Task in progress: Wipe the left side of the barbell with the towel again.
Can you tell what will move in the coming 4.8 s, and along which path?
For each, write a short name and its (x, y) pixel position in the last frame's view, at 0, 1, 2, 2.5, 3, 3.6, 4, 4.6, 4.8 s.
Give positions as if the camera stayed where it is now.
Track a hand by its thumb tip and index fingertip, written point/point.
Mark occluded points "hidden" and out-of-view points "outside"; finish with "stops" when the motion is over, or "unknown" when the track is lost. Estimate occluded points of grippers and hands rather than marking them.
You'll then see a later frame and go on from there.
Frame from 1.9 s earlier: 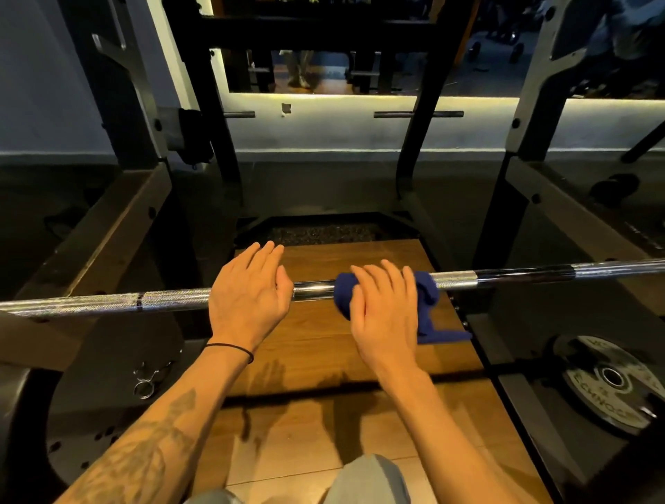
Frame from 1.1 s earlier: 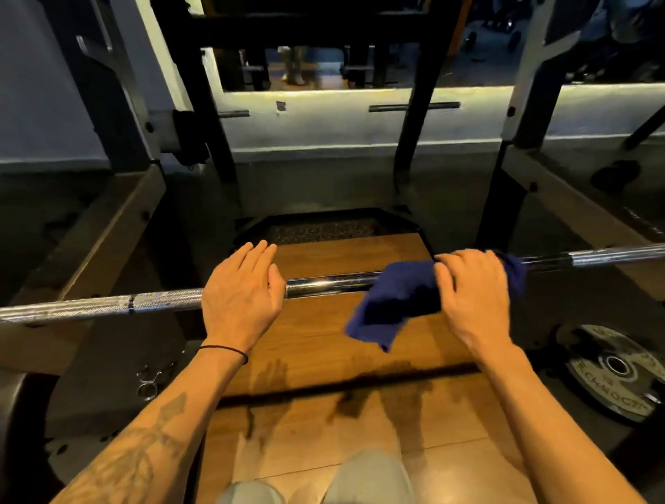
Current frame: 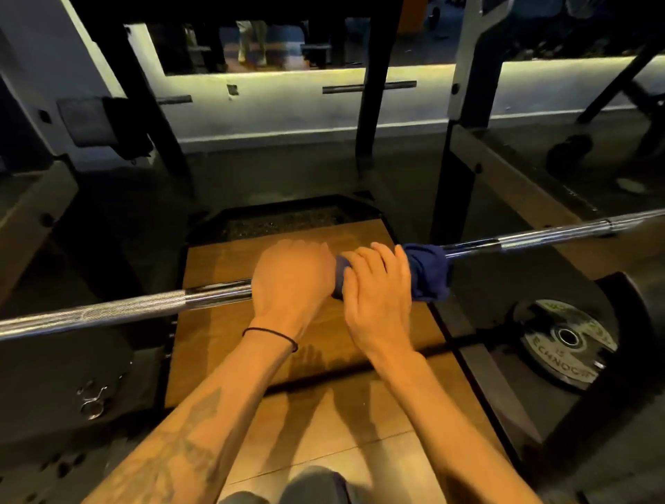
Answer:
dark blue towel: (407, 273) (435, 278) (476, 267) (446, 270) (423, 276) (449, 265) (411, 300) (575, 249) (476, 271)
left hand: (322, 264)/(314, 263) (325, 245)/(309, 231) (315, 248)/(301, 244) (316, 245)/(299, 234) (316, 248)/(300, 235) (321, 247)/(303, 233) (319, 247)/(307, 260) (416, 234)/(397, 255) (407, 240)/(393, 253)
right hand: (354, 269)/(354, 267) (384, 255)/(380, 259) (469, 241)/(462, 247) (473, 241)/(462, 240) (445, 240)/(445, 242) (477, 241)/(469, 230) (379, 263)/(372, 249) (530, 230)/(519, 239) (462, 248)/(453, 242)

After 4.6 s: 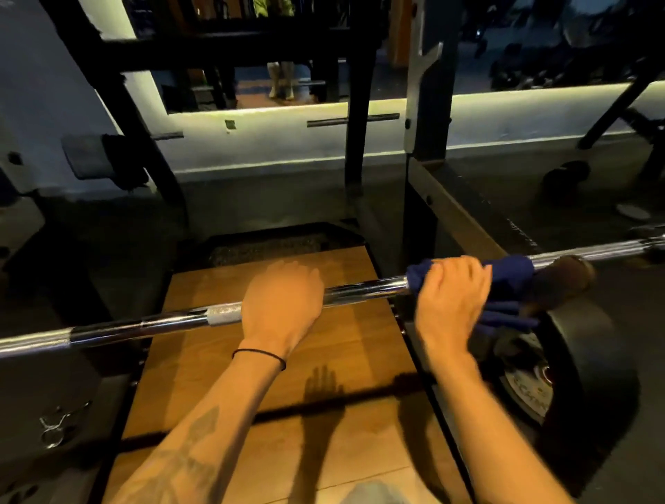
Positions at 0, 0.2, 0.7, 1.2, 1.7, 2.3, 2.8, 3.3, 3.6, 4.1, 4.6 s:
dark blue towel: (483, 289) (377, 311) (410, 307) (409, 304) (454, 294) (433, 288) (487, 289) (489, 293) (456, 292) (455, 300) (456, 299)
left hand: (314, 272)/(304, 291) (308, 277)/(301, 290) (308, 274)/(297, 272) (314, 272)/(298, 270) (306, 274)/(292, 278) (390, 256)/(369, 255) (394, 259)/(371, 267) (392, 261)/(369, 258) stops
right hand: (438, 268)/(433, 276) (360, 287)/(359, 280) (372, 287)/(370, 279) (364, 287)/(361, 283) (465, 271)/(458, 266) (416, 288)/(413, 283) (422, 275)/(420, 265) (432, 267)/(425, 268) (477, 262)/(474, 258) stops

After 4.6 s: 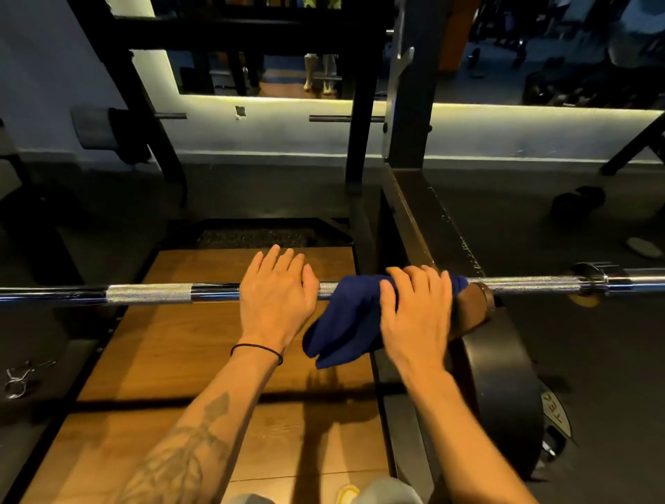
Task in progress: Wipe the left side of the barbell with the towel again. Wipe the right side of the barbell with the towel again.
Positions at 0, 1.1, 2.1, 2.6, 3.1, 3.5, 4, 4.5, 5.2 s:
dark blue towel: (369, 314) (393, 305) (477, 277) (520, 291) (508, 292) (532, 296) (536, 296) (524, 296) (512, 293)
left hand: (302, 266)/(293, 260) (306, 269)/(295, 269) (426, 265)/(414, 246) (435, 263)/(416, 253) (437, 268)/(416, 262) (434, 269)/(413, 266) (431, 269)/(417, 284) (438, 266)/(418, 278) (433, 267)/(411, 261)
right hand: (392, 280)/(396, 273) (393, 277)/(382, 282) (462, 278)/(451, 271) (470, 284)/(463, 274) (484, 286)/(478, 274) (474, 286)/(468, 274) (492, 271)/(483, 286) (523, 270)/(508, 277) (502, 283)/(499, 266)

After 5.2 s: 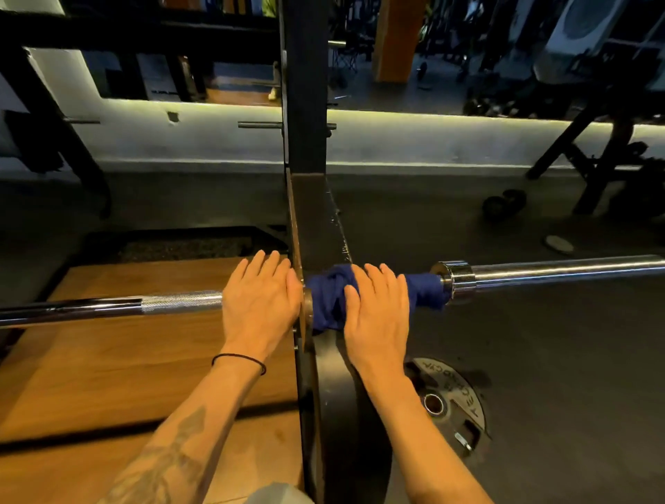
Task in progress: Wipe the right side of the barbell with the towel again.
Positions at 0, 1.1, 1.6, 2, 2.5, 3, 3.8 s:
dark blue towel: (369, 295) (382, 299) (367, 298) (371, 298) (373, 300) (417, 292) (501, 285)
left hand: (288, 272)/(278, 267) (289, 271)/(280, 267) (290, 272)/(281, 266) (289, 273)/(279, 269) (287, 267)/(283, 252) (396, 273)/(388, 253) (407, 284)/(399, 287)
right hand: (355, 286)/(361, 268) (329, 291)/(330, 264) (376, 273)/(386, 259) (380, 274)/(390, 258) (389, 276)/(392, 278) (430, 302)/(413, 291) (483, 278)/(476, 254)

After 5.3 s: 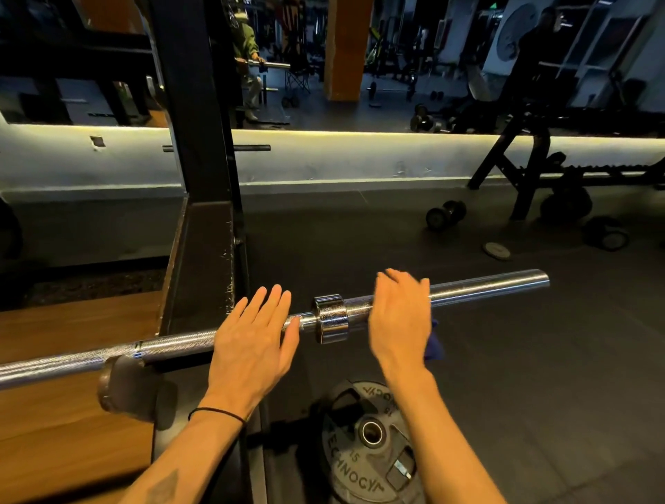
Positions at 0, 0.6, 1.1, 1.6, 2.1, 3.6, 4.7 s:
dark blue towel: (421, 333) (444, 330) (465, 324) (454, 319) (476, 313) (487, 301) (496, 305)
left hand: (292, 317)/(279, 291) (291, 319)/(279, 299) (291, 317)/(277, 301) (339, 307)/(314, 288) (337, 313)/(318, 288) stops
right hand: (385, 286)/(378, 288) (397, 280)/(393, 278) (421, 279)/(418, 276) (461, 285)/(458, 273) (492, 281)/(488, 267) (508, 271)/(509, 258) (512, 270)/(511, 260)

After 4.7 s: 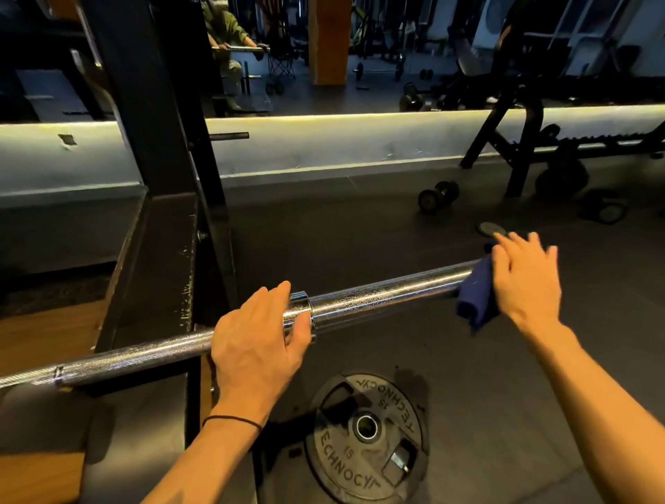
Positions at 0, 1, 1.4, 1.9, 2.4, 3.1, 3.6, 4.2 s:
dark blue towel: (486, 288) (422, 299) (484, 283) (473, 288) (390, 307) (421, 309) (437, 291) (430, 289)
left hand: (300, 309)/(280, 289) (299, 308)/(279, 289) (300, 307)/(281, 287) (299, 307)/(281, 287) (299, 312)/(282, 289) (270, 335)/(249, 304) (219, 344)/(211, 314) (217, 347)/(210, 316)
right hand: (501, 248)/(501, 237) (424, 265)/(413, 263) (491, 249)/(488, 264) (484, 253)/(480, 263) (410, 280)/(405, 273) (439, 277)/(432, 279) (389, 270)/(387, 275) (428, 262)/(432, 270)

